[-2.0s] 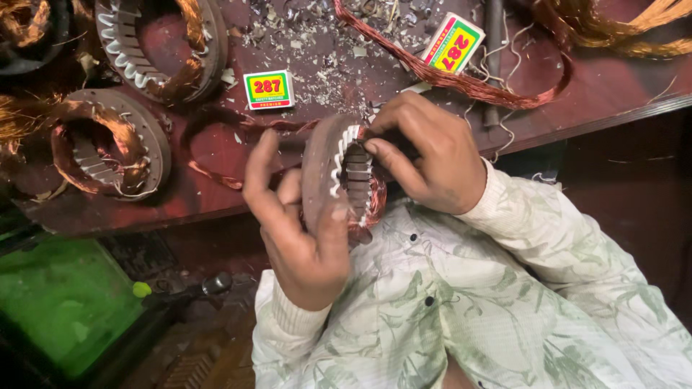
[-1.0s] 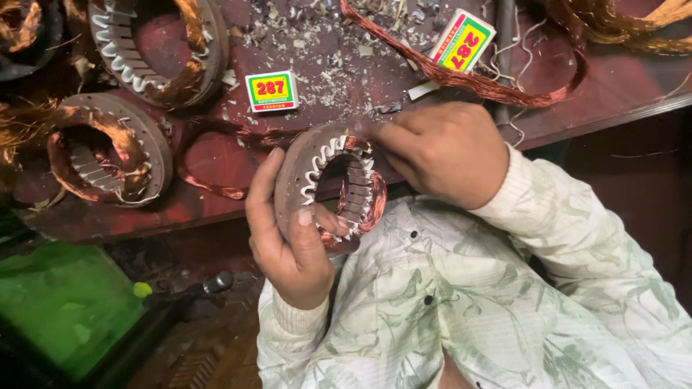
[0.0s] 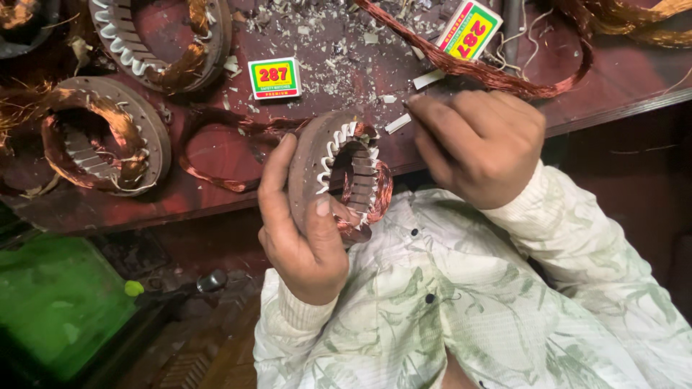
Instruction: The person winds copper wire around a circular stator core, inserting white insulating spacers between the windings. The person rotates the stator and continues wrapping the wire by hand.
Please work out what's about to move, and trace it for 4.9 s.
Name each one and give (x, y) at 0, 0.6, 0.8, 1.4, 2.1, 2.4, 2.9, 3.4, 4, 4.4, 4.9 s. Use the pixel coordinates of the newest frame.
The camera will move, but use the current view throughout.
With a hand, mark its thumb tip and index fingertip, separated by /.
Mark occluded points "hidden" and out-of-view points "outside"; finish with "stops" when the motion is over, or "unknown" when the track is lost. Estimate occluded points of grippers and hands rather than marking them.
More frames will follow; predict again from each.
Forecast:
stator core with white slot liners: (335, 176) (343, 174) (346, 171) (350, 168) (349, 169) (358, 166) (364, 160) (377, 154) (374, 158) (371, 158) (371, 152)
copper wire coil: (229, 149) (229, 149) (229, 149) (229, 149) (229, 149) (250, 137) (265, 132) (302, 110) (322, 119) (319, 122) (311, 127)
left hand: (315, 192)/(283, 139) (330, 197)/(292, 142) (344, 194)/(298, 145) (350, 193)/(304, 142) (346, 191)/(302, 142) (361, 184)/(316, 135) (367, 176)/(322, 126) (386, 172)/(341, 127) (370, 175)/(328, 123) (372, 174)/(330, 126) (376, 168)/(337, 120)
right hand: (425, 128)/(421, 107) (382, 147)/(390, 123) (386, 135)/(388, 122) (405, 130)/(406, 110) (384, 155)/(397, 114) (382, 140)/(382, 104) (414, 134)/(387, 99) (451, 124)/(395, 94) (414, 162)/(398, 130) (405, 161)/(394, 136) (404, 187)/(389, 158)

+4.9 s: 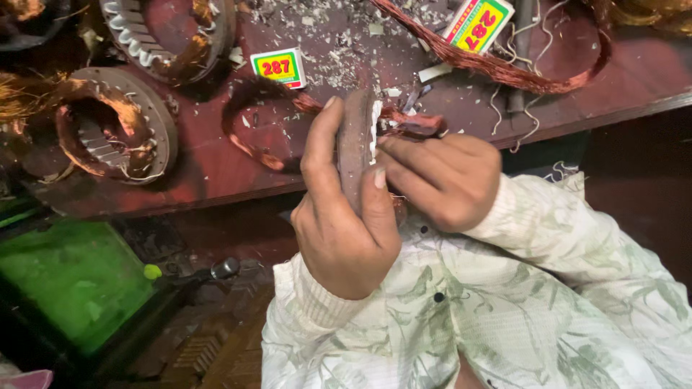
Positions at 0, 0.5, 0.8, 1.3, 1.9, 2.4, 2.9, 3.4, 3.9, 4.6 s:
stator core with white slot liners: (361, 152) (363, 152) (364, 154) (369, 155) (372, 156) (375, 157) (376, 158) (377, 153) (376, 149) (383, 145)
copper wire coil: (305, 124) (387, 135) (389, 136) (391, 140) (392, 152) (396, 147) (398, 149) (404, 142) (406, 141) (397, 130)
left hand: (367, 168)/(326, 119) (362, 169)/(321, 116) (353, 172)/(321, 120) (373, 179)/(333, 127) (372, 190)/(340, 135) (378, 188)/(347, 134) (379, 185)/(345, 134) (374, 174)/(348, 120) (369, 162)/(337, 106) (383, 157)/(343, 102)
right hand: (403, 186)/(386, 156) (427, 165)/(410, 133) (432, 160)/(406, 134) (423, 156)/(408, 127) (418, 164)/(396, 144) (419, 173)/(417, 144) (430, 170)/(412, 137) (427, 165)/(416, 136) (434, 132)/(431, 108) (419, 143)/(405, 124)

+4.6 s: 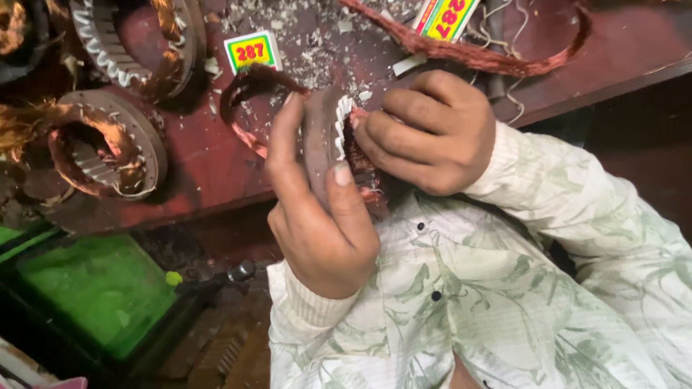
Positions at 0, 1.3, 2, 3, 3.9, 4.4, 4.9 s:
stator core with white slot liners: (335, 151) (317, 147) (316, 153) (347, 151) (345, 155) (337, 161) (280, 170)
copper wire coil: (359, 132) (351, 142) (370, 157) (368, 144) (368, 133) (420, 136) (439, 117)
left hand: (335, 164)/(291, 111) (300, 157)/(268, 108) (300, 165)/(260, 116) (288, 200)/(237, 137) (305, 175)/(306, 135) (398, 211)/(335, 136) (279, 214)/(234, 147)
right hand: (387, 141)/(366, 124) (390, 165)/(359, 143) (413, 152)/(400, 133) (389, 168)/(368, 141) (383, 162)/(365, 140) (458, 132)/(438, 117) (535, 121)/(514, 90)

